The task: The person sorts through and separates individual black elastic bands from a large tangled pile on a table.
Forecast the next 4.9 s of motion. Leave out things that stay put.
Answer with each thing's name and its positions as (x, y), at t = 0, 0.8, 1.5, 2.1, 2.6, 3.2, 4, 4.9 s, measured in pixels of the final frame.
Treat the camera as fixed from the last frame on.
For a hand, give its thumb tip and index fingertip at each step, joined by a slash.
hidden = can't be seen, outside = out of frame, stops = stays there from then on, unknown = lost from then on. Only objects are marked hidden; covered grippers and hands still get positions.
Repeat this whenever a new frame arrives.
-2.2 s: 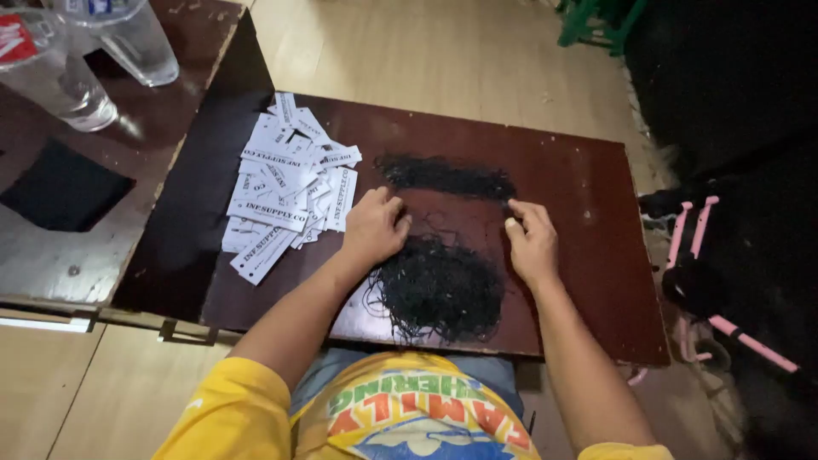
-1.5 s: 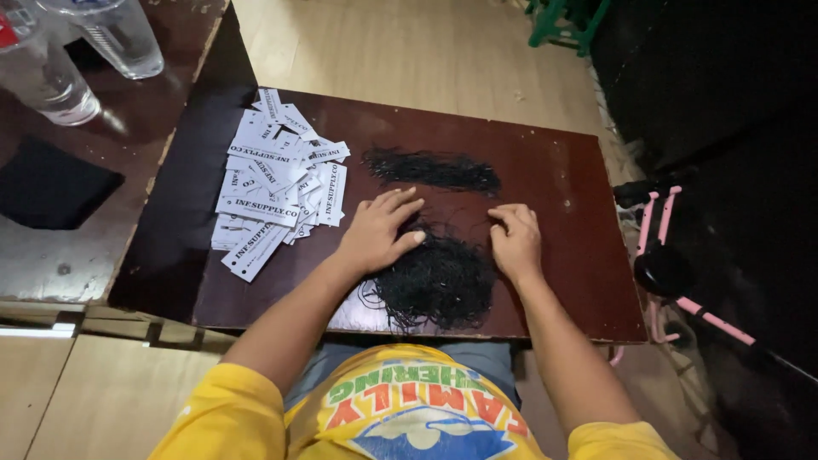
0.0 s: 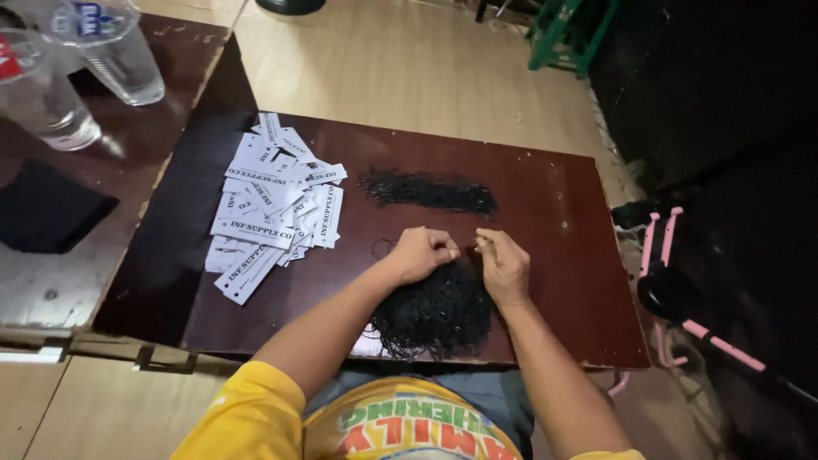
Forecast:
single black elastic band: (465, 248) (441, 214) (439, 213) (435, 219) (439, 215) (435, 213) hidden hidden
left hand: (457, 255)/(457, 252) (398, 206)/(393, 207) (391, 212)/(385, 212) (387, 214)/(380, 212) (385, 214)/(383, 211) (384, 222)/(387, 211) (391, 247)/(383, 240) (402, 243)/(392, 237)
right hand: (481, 239)/(477, 231) (490, 229)/(489, 226) (491, 227)/(491, 223) (482, 230)/(485, 226) (496, 226)/(494, 220) (487, 235)/(482, 226) (483, 237)/(477, 228) (495, 230)/(488, 218)

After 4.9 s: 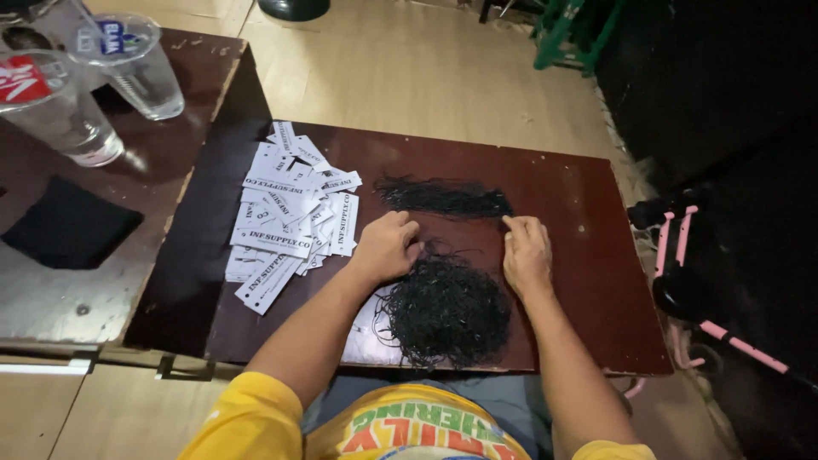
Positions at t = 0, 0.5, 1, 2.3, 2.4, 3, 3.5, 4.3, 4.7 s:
left hand: (419, 247)/(409, 241) (419, 247)/(407, 241) (421, 248)/(409, 240) (428, 253)/(420, 246) (427, 249)/(420, 245) (433, 228)/(429, 226) (456, 247)/(447, 246) (456, 249)/(465, 239) (456, 249)/(465, 238)
right hand: (512, 232)/(505, 220) (516, 232)/(507, 219) (515, 234)/(508, 218) (492, 237)/(486, 229) (490, 238)/(484, 231) (478, 227)/(472, 218) (462, 256)/(459, 234) (457, 254)/(465, 255) (467, 248)/(470, 252)

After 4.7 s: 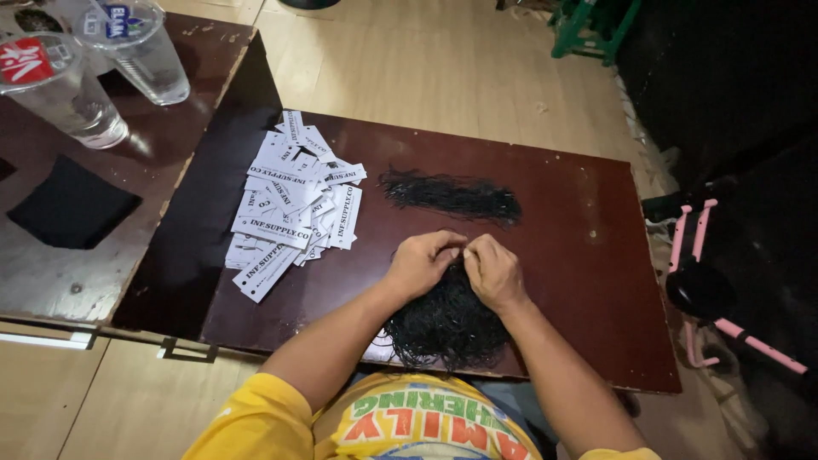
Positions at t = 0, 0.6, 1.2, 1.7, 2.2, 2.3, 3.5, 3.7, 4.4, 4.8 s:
left hand: (456, 250)/(466, 239) (405, 276)/(403, 255) (411, 266)/(408, 251) (407, 265)/(404, 244) (436, 264)/(430, 237) (434, 263)/(429, 236) (440, 239)/(441, 233) (446, 269)/(445, 256) (454, 258)/(453, 250) (448, 252)/(448, 250)
right hand: (467, 249)/(470, 253) (470, 247)/(472, 247) (475, 242)/(474, 236) (476, 239)/(472, 235) (471, 242)/(466, 237) (471, 242)/(466, 237) (482, 245)/(475, 240) (476, 250)/(469, 245) (476, 245)/(477, 246) (451, 262)/(458, 250)

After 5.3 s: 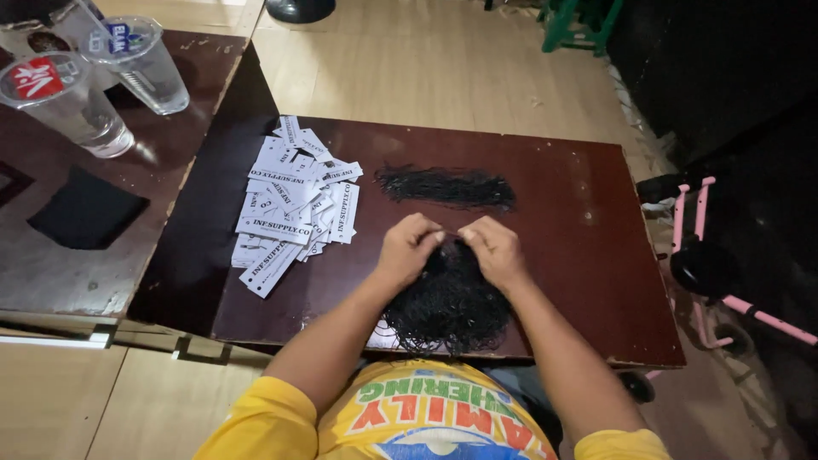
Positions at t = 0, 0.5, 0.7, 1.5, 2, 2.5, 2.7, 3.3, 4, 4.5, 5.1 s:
left hand: (443, 235)/(442, 229) (453, 247)/(457, 239) (446, 245)/(452, 240) (402, 206)/(409, 211) (439, 233)/(442, 234) (452, 282)/(448, 244) (453, 288)/(451, 257) (433, 237)/(439, 237) (449, 240)/(449, 231) stops
right hand: (467, 231)/(460, 233) (450, 253)/(449, 234) (452, 247)/(448, 227) (480, 230)/(474, 223) (447, 254)/(449, 220) (462, 247)/(456, 232) (459, 253)/(451, 238) (466, 234)/(462, 226) (469, 241)/(467, 230) (478, 234)/(477, 232) (479, 233)/(478, 233)

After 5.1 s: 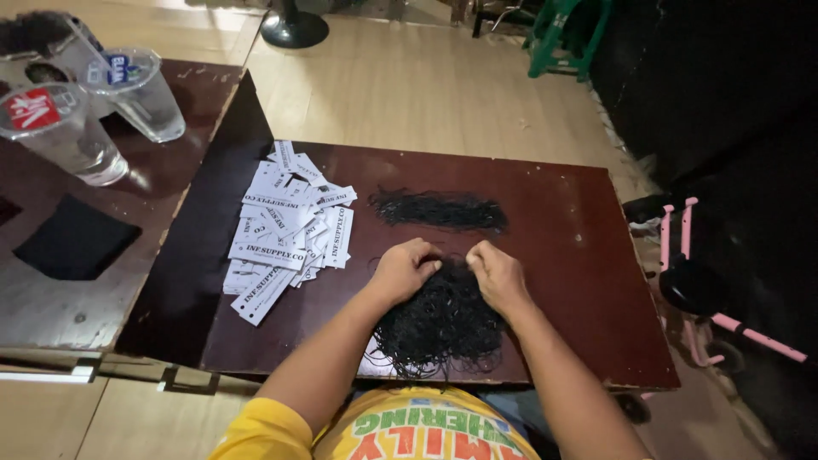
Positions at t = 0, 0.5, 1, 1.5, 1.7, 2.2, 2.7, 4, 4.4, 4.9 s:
single black elastic band: hidden hidden hidden hidden (464, 260) (460, 234) (455, 235) (432, 232) stops
left hand: (440, 265)/(442, 254) (438, 265)/(440, 254) (438, 266)/(441, 254) (458, 284)/(460, 262) (444, 264)/(445, 262) (432, 248)/(428, 228) (417, 219)/(424, 227) (395, 226)/(394, 230) (390, 227)/(379, 229) (370, 227)/(378, 220)
right hand: (472, 258)/(471, 257) (479, 251)/(476, 244) (460, 265)/(464, 263) (463, 263)/(462, 261) (483, 249)/(479, 243) (497, 243)/(497, 239) (496, 243)/(495, 236) (471, 254)/(471, 254) (485, 248)/(485, 242) (498, 249)/(493, 241)

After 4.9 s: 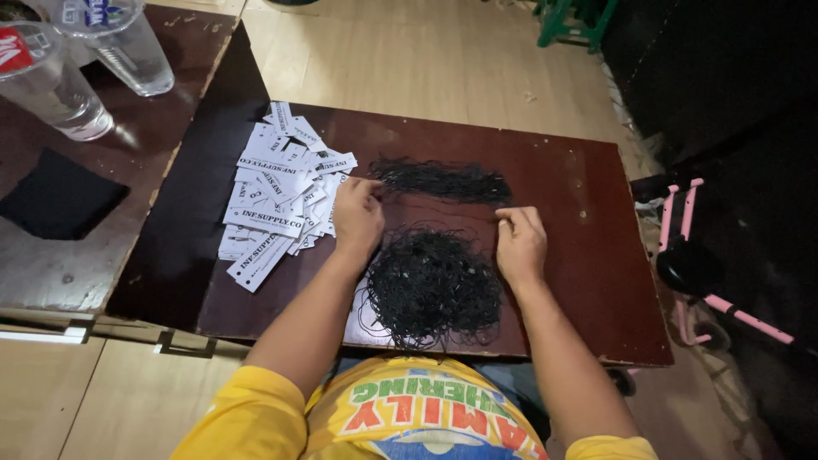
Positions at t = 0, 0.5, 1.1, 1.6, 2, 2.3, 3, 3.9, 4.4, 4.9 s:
tangled pile of black elastic bands: (432, 286) (432, 286) (432, 286) (432, 286) (432, 286) (432, 286) (437, 291) (438, 292) (446, 283) (440, 272)
left hand: (371, 196)/(380, 189) (400, 215)/(395, 209) (425, 225)/(424, 208) (418, 217)/(422, 210) (422, 228)/(422, 223) (420, 236)/(416, 227) (443, 229)/(435, 228) (450, 276)/(448, 231) (449, 309)/(460, 239) (433, 234)/(443, 212)
right hand: (503, 223)/(498, 215) (492, 230)/(495, 215) (473, 233)/(467, 211) (478, 233)/(475, 218) (464, 243)/(458, 228) (463, 238)/(460, 224) (453, 237)/(450, 222) (465, 235)/(460, 223) (476, 230)/(473, 220) (481, 227)/(478, 217)

